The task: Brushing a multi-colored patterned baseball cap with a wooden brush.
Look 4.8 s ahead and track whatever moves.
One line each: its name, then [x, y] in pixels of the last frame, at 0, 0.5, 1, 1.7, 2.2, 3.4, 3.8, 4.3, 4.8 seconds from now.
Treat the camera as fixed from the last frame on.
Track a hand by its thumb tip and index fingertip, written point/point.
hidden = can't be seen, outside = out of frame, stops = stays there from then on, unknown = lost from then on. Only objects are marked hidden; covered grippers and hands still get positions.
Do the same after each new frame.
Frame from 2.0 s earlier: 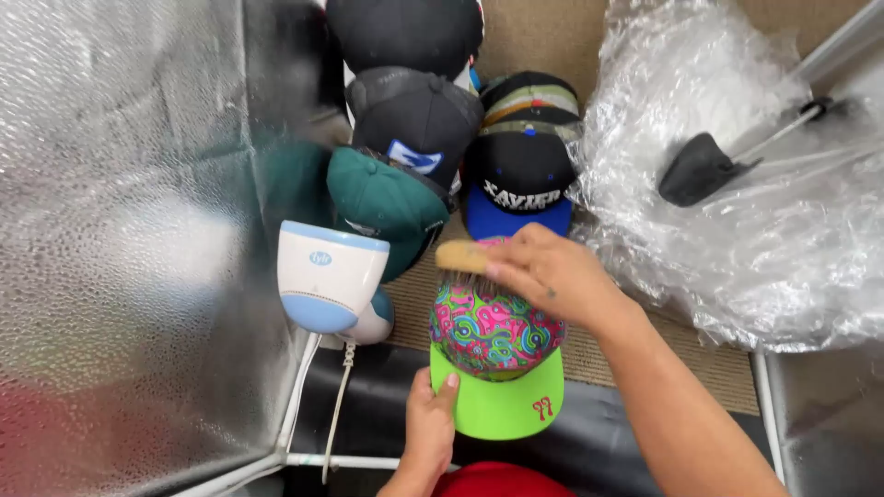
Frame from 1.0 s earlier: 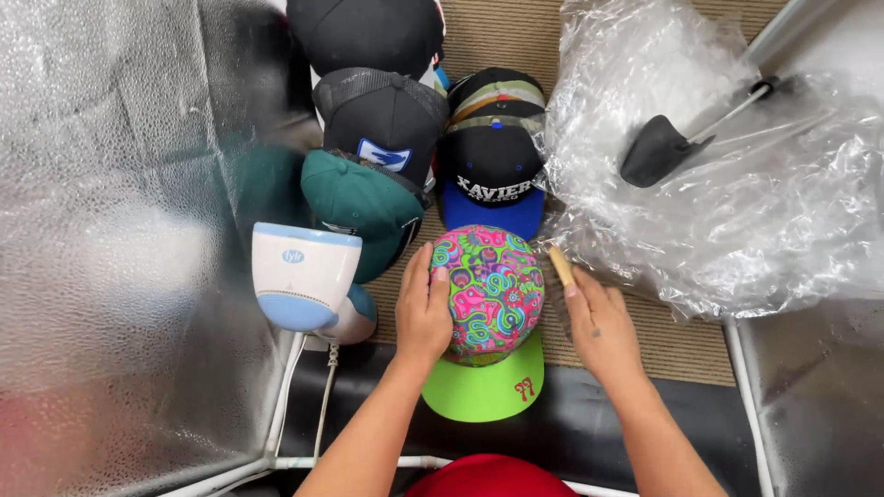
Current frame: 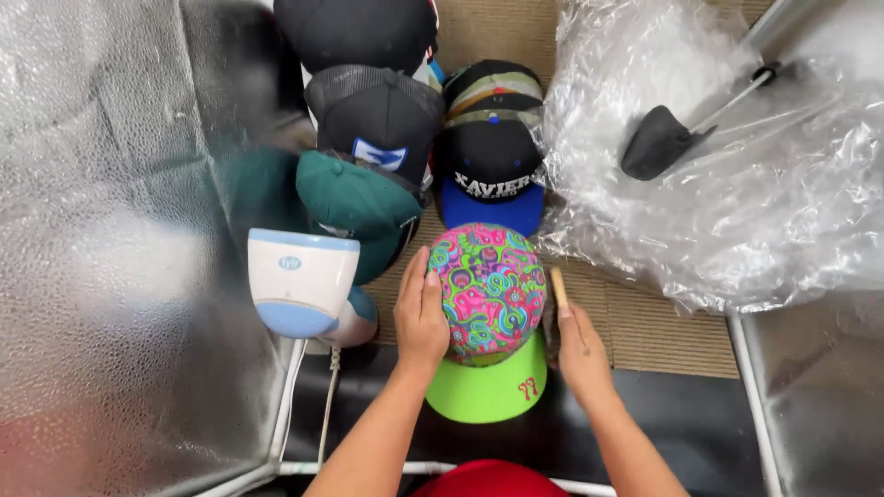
wooden brush: [558, 297] [485, 247] [565, 271] [460, 248] [563, 282] [531, 279] [563, 269] [438, 384] [600, 338]
left hand: [430, 276]/[425, 249] [430, 276]/[425, 249] [428, 276]/[423, 249] [431, 275]/[427, 252] [470, 236]/[447, 238] [464, 231]/[468, 227] [456, 228]/[459, 225] stops
right hand: [567, 310]/[557, 300] [498, 275]/[499, 244] [578, 278]/[576, 262] [468, 272]/[473, 253] [569, 300]/[571, 281] [540, 316]/[546, 289] [564, 296]/[574, 268] [449, 420]/[448, 384] [613, 366]/[615, 337]

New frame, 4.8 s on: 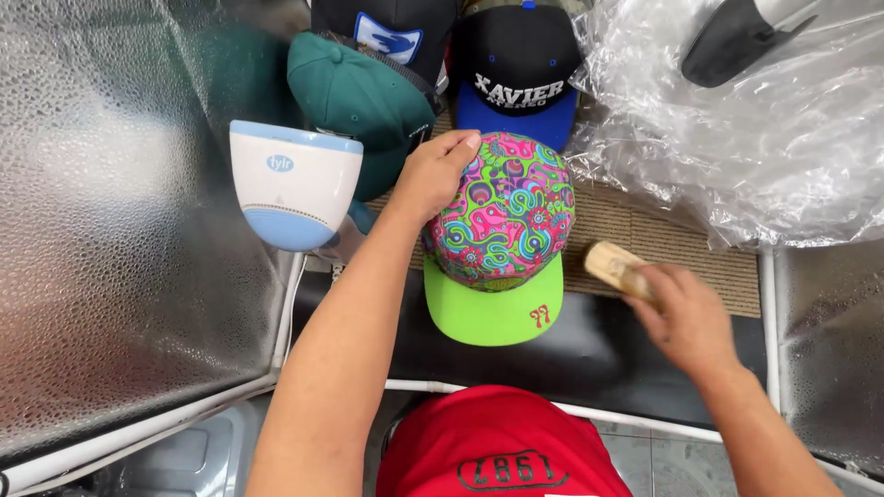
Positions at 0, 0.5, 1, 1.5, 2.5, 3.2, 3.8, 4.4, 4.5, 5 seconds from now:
wooden brush: [622, 271] [621, 255] [569, 312] [465, 331] [536, 164] [473, 165] [565, 136] [489, 168] [552, 133] [501, 181]
left hand: [472, 137]/[477, 135] [478, 135]/[482, 134] [475, 135]/[479, 133] [473, 138]/[477, 135] [477, 226]/[469, 205] [521, 276]/[500, 240] [522, 277]/[499, 242] [518, 279]/[497, 242] stops
right hand: [632, 300]/[639, 271] [631, 278]/[638, 251] [584, 339]/[584, 313] [485, 353]/[478, 331] [559, 213]/[558, 176] [491, 189]/[480, 172] [586, 137]/[574, 142] [497, 199]/[497, 170] [571, 151]/[565, 122] [504, 226]/[500, 184]

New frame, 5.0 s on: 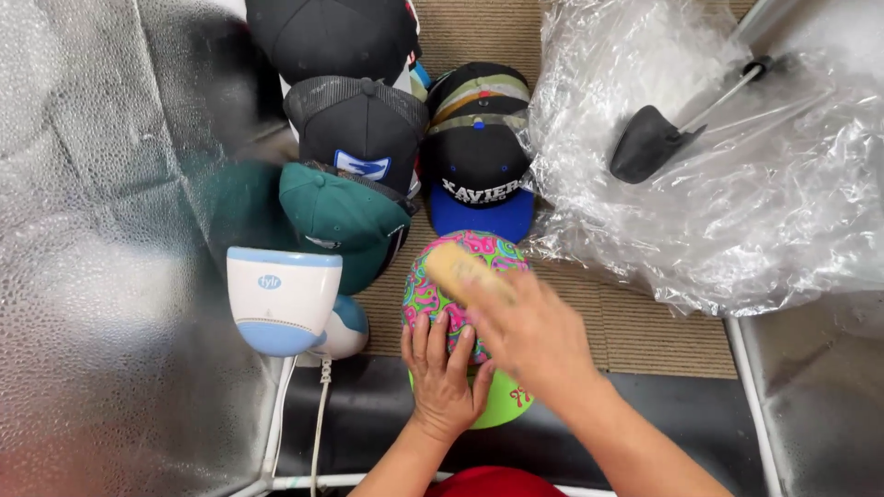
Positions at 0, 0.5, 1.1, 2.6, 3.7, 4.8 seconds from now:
wooden brush: [467, 276] [462, 292] [555, 288] [551, 279] [537, 288] [502, 251]
left hand: [491, 364]/[469, 331] [486, 369]/[468, 332] [493, 363]/[469, 333] [494, 363]/[472, 326] [493, 365]/[471, 333] [477, 343]/[448, 303]
right hand: [474, 316]/[467, 278] [467, 334]/[456, 298] [559, 312]/[564, 288] [557, 297]/[565, 271] [555, 330]/[559, 292] [513, 277]/[520, 253]

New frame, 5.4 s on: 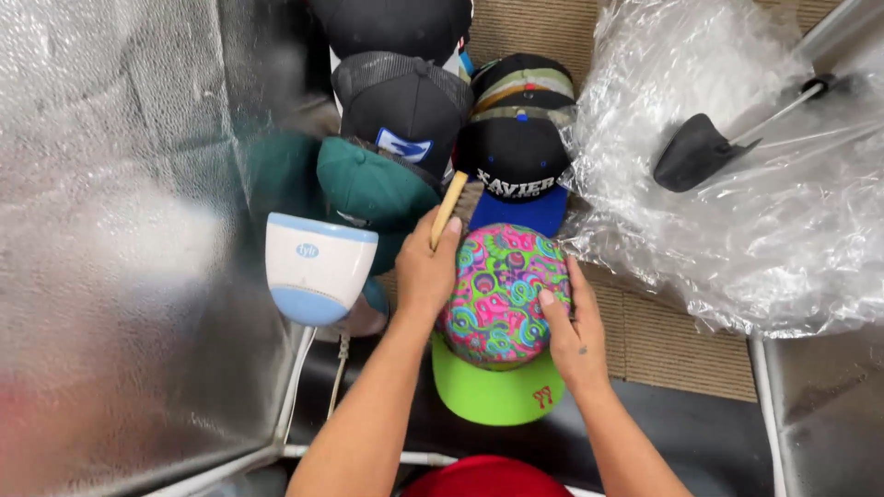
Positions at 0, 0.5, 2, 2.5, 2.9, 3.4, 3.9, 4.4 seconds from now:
wooden brush: [447, 211] [515, 236] [458, 242] [434, 306] [439, 289] [434, 305] [453, 256] [471, 234]
left hand: [456, 221]/[440, 207] [510, 252]/[501, 221] [464, 265]/[446, 245] [436, 325]/[426, 311] [443, 311]/[430, 284] [440, 323]/[428, 299] [462, 283]/[444, 256] [467, 255]/[456, 231]
right hand: [546, 295]/[571, 258] [520, 324]/[541, 289] [544, 311]/[556, 291] [551, 250]/[542, 232] [552, 243]/[548, 230] [555, 243]/[549, 232] [560, 238]/[549, 228] [565, 244]/[556, 237]

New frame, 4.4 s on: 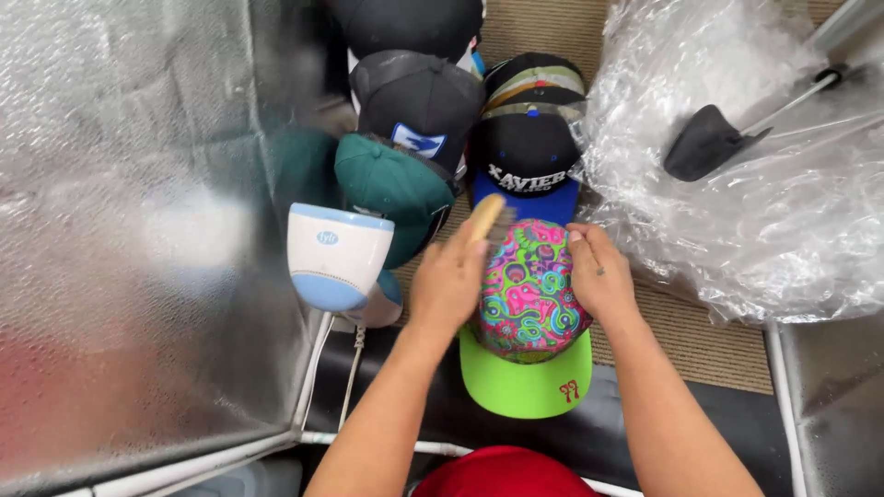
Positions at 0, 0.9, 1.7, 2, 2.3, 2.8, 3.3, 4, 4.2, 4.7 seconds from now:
wooden brush: [483, 225] [534, 206] [475, 232] [570, 252] [504, 197] [488, 209] [473, 221] [517, 278] [445, 288] [462, 287]
left hand: [480, 245]/[469, 223] [518, 213]/[555, 199] [486, 222]/[467, 237] [550, 261]/[572, 238] [507, 210]/[492, 201] [478, 225]/[500, 225] [472, 236]/[461, 223] [516, 318]/[507, 284] [445, 310]/[435, 292] [467, 322]/[446, 281]
right hand: [576, 235]/[568, 229] [508, 338]/[512, 322] [507, 335]/[512, 320] [508, 336]/[512, 321] [507, 335]/[510, 319] [505, 334]/[510, 319] [509, 337]/[512, 321] [541, 215]/[530, 210] [533, 215]/[529, 215] [529, 213]/[528, 219]

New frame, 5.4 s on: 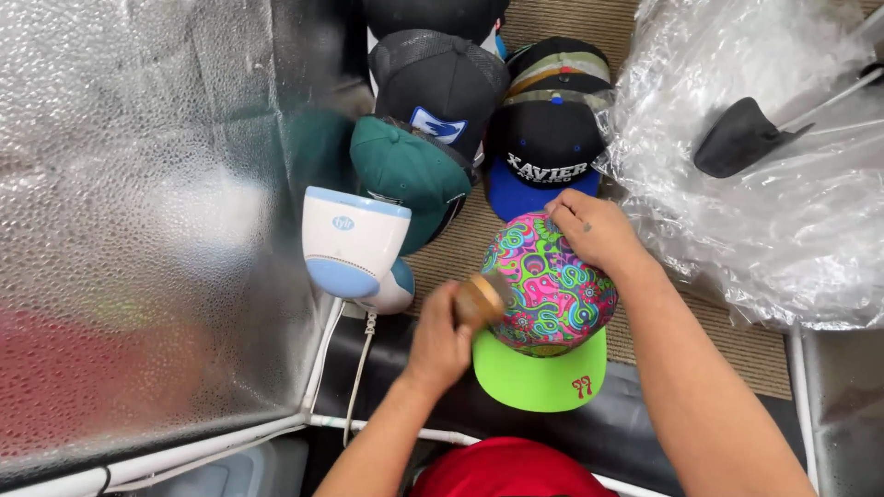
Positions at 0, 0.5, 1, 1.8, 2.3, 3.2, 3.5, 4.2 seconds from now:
wooden brush: [481, 301] [498, 256] [465, 280] [459, 294] [458, 272] [544, 191] [527, 196] [564, 204]
multi-colored patterned cap with lime green brim: [546, 306] [548, 306] [548, 306] [544, 307] [544, 304] [551, 307] [527, 312] [526, 307]
left hand: [465, 321]/[453, 284] [501, 296]/[470, 251] [477, 304]/[452, 273] [461, 305]/[450, 296] [463, 284]/[446, 271] [491, 327]/[487, 314] [459, 320]/[465, 314] [454, 325]/[456, 317]
right hand: [551, 209]/[551, 217] [553, 205]/[551, 212] [555, 207]/[552, 215] [557, 205]/[554, 214] [561, 204]/[559, 212] [552, 211]/[562, 193] [538, 226]/[551, 215] [573, 226]/[583, 214]

